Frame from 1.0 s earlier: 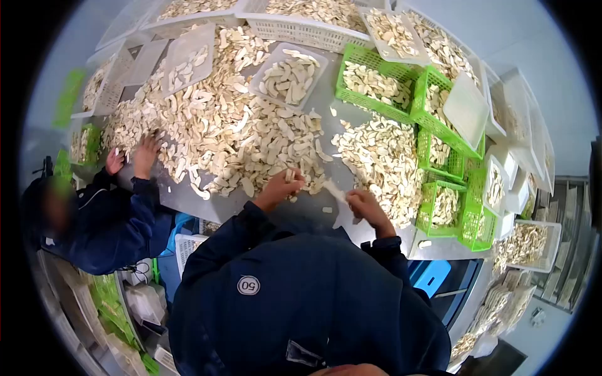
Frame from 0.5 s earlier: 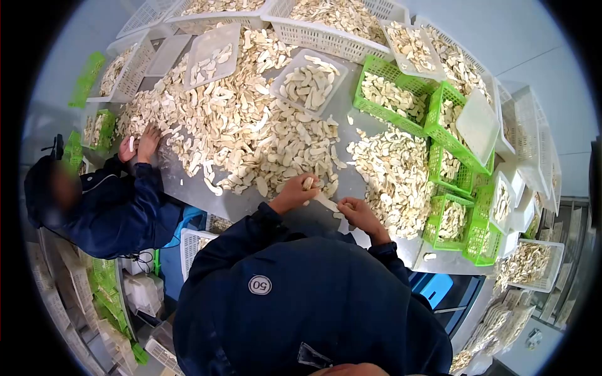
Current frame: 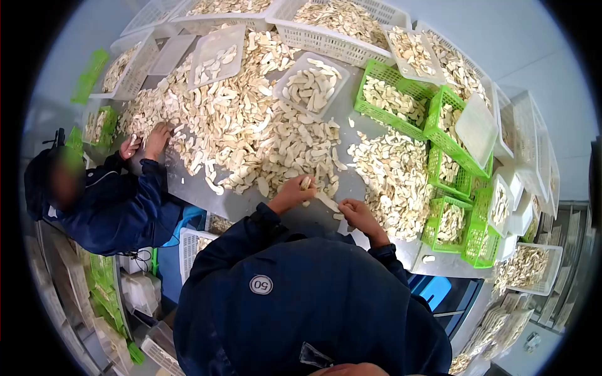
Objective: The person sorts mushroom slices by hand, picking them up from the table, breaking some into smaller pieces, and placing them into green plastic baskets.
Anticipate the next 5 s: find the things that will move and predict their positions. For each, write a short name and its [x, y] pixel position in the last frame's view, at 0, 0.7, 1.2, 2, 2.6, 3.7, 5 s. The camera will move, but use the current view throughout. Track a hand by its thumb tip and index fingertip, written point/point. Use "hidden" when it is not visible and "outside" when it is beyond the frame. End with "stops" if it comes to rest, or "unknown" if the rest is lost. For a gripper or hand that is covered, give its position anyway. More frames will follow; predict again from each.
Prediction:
handful of mushroom slices: [306, 182] [306, 180] [287, 171] [289, 175] [310, 183] [309, 195] [309, 196]
left hand: [315, 192]/[314, 186] [314, 187]/[313, 180] [297, 175]/[296, 171] [299, 179]/[297, 175] [320, 188]/[314, 179] [313, 183]/[317, 186] [316, 188]/[318, 186]
right hand: [340, 206]/[340, 212] [338, 205]/[337, 210] [337, 200]/[338, 198] [335, 192]/[335, 187] [324, 189]/[321, 194] [322, 197]/[322, 197] [322, 192]/[319, 196]

